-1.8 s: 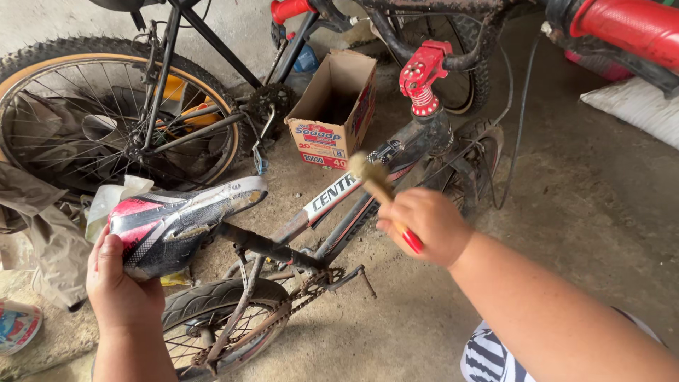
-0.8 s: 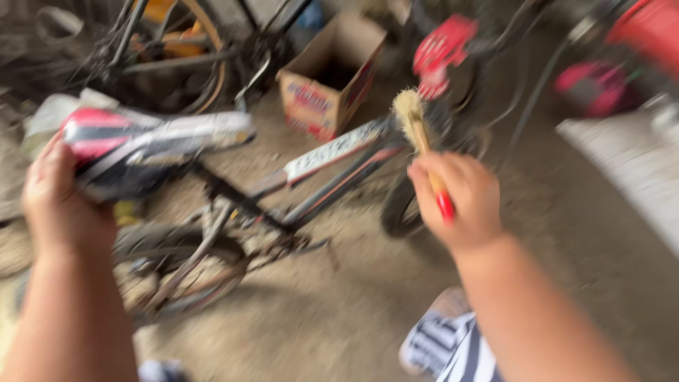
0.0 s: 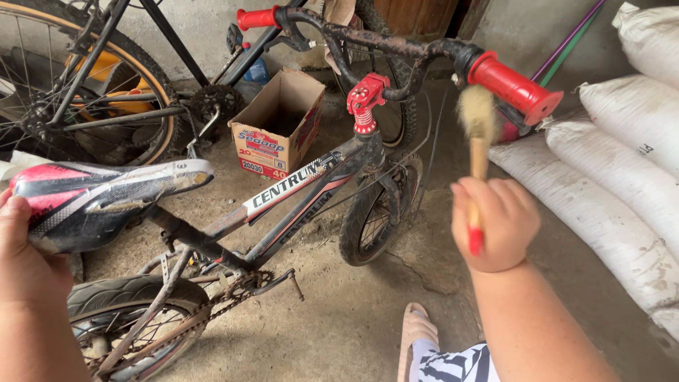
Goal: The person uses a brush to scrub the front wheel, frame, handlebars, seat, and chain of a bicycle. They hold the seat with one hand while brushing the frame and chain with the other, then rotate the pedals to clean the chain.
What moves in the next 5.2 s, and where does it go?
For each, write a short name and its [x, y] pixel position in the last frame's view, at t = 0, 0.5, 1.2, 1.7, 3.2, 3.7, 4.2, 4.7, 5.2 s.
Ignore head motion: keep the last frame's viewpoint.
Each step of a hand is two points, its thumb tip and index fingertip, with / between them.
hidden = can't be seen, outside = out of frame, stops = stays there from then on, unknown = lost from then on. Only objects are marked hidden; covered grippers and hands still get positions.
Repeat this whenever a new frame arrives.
wooden paintbrush with red tip: [477, 159] [513, 169] [576, 113] [576, 112] [435, 157] [441, 160] [423, 177] [431, 146] hidden
small black Centrum bicycle with red grips: [271, 225] [271, 229] [279, 228] [276, 229] [281, 234] [280, 230] [277, 226] [267, 243] [250, 246]
left hand: [17, 204]/[17, 186] [16, 204]/[23, 184] [28, 208]/[31, 183] [33, 207]/[33, 185] [27, 204]/[42, 183] [30, 203]/[57, 181] [23, 204]/[53, 178] [23, 214]/[45, 190] outside
right hand: [456, 185]/[462, 186] [527, 176]/[523, 181] [645, 121]/[612, 129] [645, 119]/[610, 129] [435, 166]/[436, 161] [471, 165]/[457, 167] [438, 161]/[433, 165] [433, 144]/[433, 144] unknown

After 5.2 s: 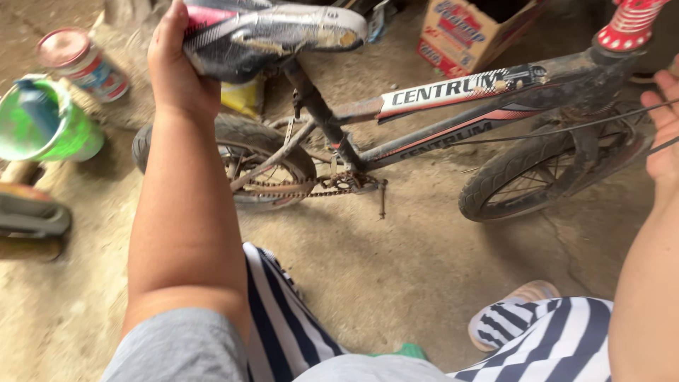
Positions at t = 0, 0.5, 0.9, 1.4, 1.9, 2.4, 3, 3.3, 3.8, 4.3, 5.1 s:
small black Centrum bicycle with red grips: [408, 127] [363, 134] [358, 137] [358, 137] [358, 136] [347, 130] [352, 132] [348, 130] stops
left hand: [173, 6]/[189, 9] [112, 30]/[118, 24] [110, 36]/[110, 24] unknown

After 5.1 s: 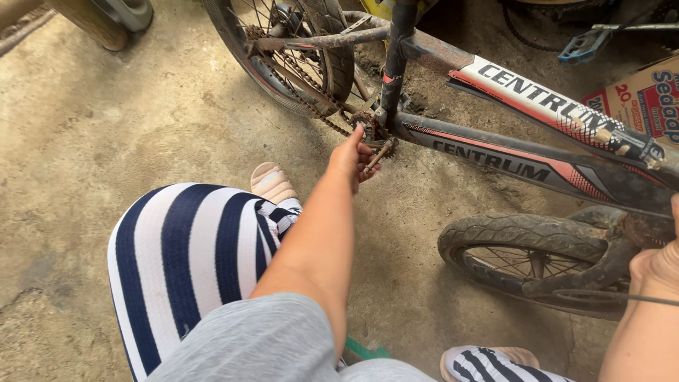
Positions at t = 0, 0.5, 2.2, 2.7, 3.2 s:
small black Centrum bicycle with red grips: [462, 115] [460, 114] [476, 138] [475, 149] [476, 157]
left hand: [360, 127]/[369, 152] [406, 181]/[396, 186] [400, 224]/[393, 205] [398, 222]/[393, 210] [394, 234]/[388, 214]
right hand: [668, 197]/[668, 182] [663, 199]/[665, 185] outside outside outside

